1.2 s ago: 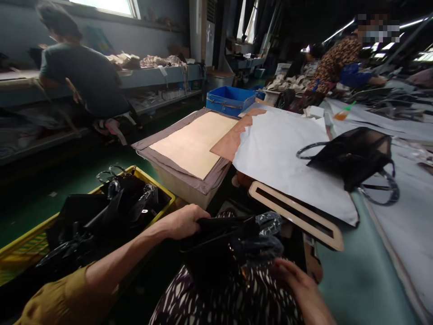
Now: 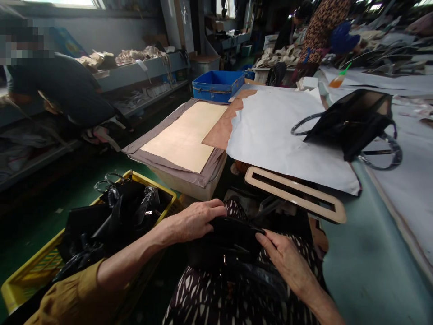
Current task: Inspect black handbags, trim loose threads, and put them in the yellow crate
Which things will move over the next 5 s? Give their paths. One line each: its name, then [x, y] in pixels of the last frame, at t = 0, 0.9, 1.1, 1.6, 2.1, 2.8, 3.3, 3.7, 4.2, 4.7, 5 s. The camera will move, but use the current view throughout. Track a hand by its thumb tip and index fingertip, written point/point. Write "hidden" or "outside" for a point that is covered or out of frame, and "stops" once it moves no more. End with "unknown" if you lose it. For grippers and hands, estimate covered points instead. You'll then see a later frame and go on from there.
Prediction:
black handbag with plastic-wrapped handles: [226, 249] [226, 246] [225, 245] [225, 247] [226, 246] [224, 247] [224, 248] [222, 250] [233, 256] [245, 264] [230, 257]
left hand: [207, 225]/[227, 221] [213, 219]/[207, 225] [212, 218]/[207, 223] [215, 220]/[209, 224] [217, 220]/[211, 224] [215, 217]/[210, 222] [216, 217]/[211, 223] [214, 226]/[215, 216] [195, 205]/[209, 206] [214, 209]/[230, 204] [215, 208]/[222, 206]
right hand: [258, 233]/[256, 246] [257, 229]/[249, 230] [252, 227]/[246, 219] [248, 225]/[241, 227] [248, 221]/[247, 232] [241, 220]/[238, 220] [232, 216]/[233, 225] [226, 217]/[222, 220] [227, 215]/[227, 219] [251, 222]/[250, 229] [246, 222]/[246, 230]

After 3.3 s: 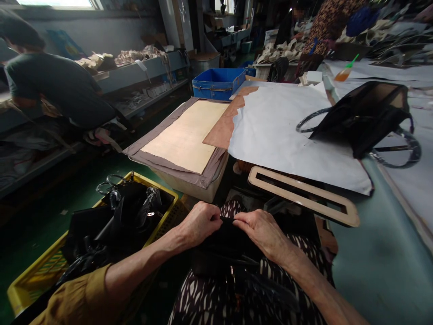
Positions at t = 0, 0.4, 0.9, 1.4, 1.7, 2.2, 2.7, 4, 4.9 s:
black handbag with plastic-wrapped handles: [227, 255] [225, 256] [237, 264] [250, 272] [234, 264] [248, 265] [246, 265] [243, 266] [240, 238]
left hand: [219, 222]/[213, 227] [216, 231]/[218, 220] [196, 209]/[211, 209] [216, 212]/[233, 207] [217, 211]/[224, 209] [224, 217]/[230, 218] [226, 216]/[235, 216] [234, 218]/[242, 216] [210, 211]/[222, 207]
right hand: [235, 220]/[236, 229] [229, 221]/[225, 224] [230, 219]/[231, 224] [256, 226]/[255, 234] [250, 226]/[251, 234] [265, 224]/[265, 234] [259, 220]/[257, 215] [246, 216]/[245, 220] [248, 203]/[254, 212]

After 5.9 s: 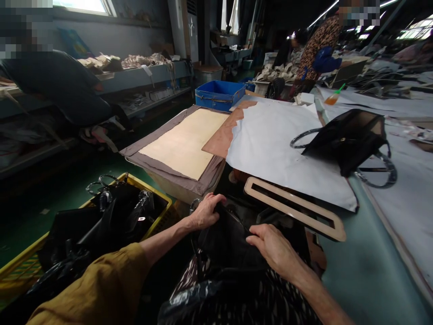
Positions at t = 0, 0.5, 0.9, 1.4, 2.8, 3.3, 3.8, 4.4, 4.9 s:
black handbag with plastic-wrapped handles: [230, 248] [231, 254] [231, 252] [229, 259] [233, 268] [235, 273] [241, 284] [243, 287] [241, 279]
left hand: [214, 215]/[225, 205] [231, 213]/[231, 213] [230, 216]/[235, 222] [227, 225]/[229, 230] [245, 236]/[235, 242] [247, 244]/[238, 251] [247, 250]/[243, 262] [250, 259]/[245, 263] [250, 252]/[249, 256]
right hand: [251, 235]/[254, 245] [253, 240]/[261, 253] [255, 239]/[265, 251] [253, 244]/[264, 253] [256, 238]/[267, 250] [260, 247]/[269, 252] [261, 254]/[263, 263] [258, 254]/[263, 264] [258, 248]/[264, 260]

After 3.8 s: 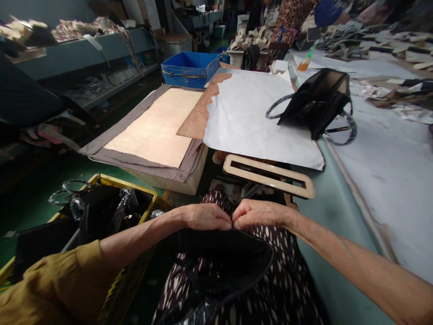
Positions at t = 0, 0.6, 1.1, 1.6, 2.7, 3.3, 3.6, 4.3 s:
black handbag with plastic-wrapped handles: [225, 260] [226, 262] [224, 256] [215, 244] [214, 237] [201, 241] [200, 242] [196, 245]
left hand: [228, 228]/[226, 239] [232, 235]/[228, 239] [231, 229]/[231, 232] [213, 226]/[219, 219] [198, 217]/[205, 208] [185, 209]/[189, 211] [185, 210]/[185, 217] [179, 205]/[186, 213]
right hand: [241, 228]/[244, 236] [239, 229]/[244, 237] [238, 224]/[245, 233] [234, 218]/[236, 229] [209, 209]/[212, 218] [200, 210]/[213, 217] [199, 211]/[209, 222] [193, 218]/[205, 224]

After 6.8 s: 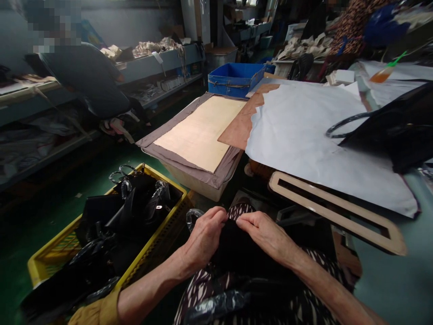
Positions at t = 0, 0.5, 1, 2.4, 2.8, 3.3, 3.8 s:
left hand: [221, 224]/[229, 226] [218, 228]/[228, 231] [225, 225]/[233, 228] [228, 231]/[235, 233] [228, 231]/[234, 235] [227, 230]/[233, 233] [230, 229]/[234, 231]
right hand: [239, 220]/[248, 236] [237, 219]/[250, 234] [237, 217]/[240, 230] [248, 221]/[237, 225] [241, 222]/[234, 223] [239, 219]/[230, 219] [242, 226]/[229, 219]

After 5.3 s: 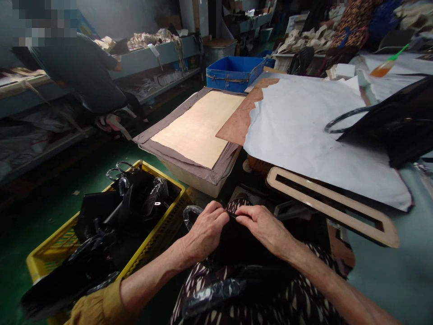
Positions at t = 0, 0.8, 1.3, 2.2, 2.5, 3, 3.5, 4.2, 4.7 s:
left hand: [224, 220]/[227, 230] [223, 222]/[229, 224] [225, 225]/[229, 229] [222, 220]/[223, 203] [220, 210]/[221, 203] [222, 211]/[224, 208] [224, 211]/[225, 206] [219, 205]/[223, 209] [221, 217]/[220, 223]
right hand: [239, 214]/[235, 220] [238, 212]/[238, 220] [239, 211]/[239, 221] [238, 216]/[236, 222] [236, 208]/[243, 226] [233, 210]/[245, 226] [230, 218]/[238, 229] [229, 213]/[237, 227] [228, 215]/[236, 231]

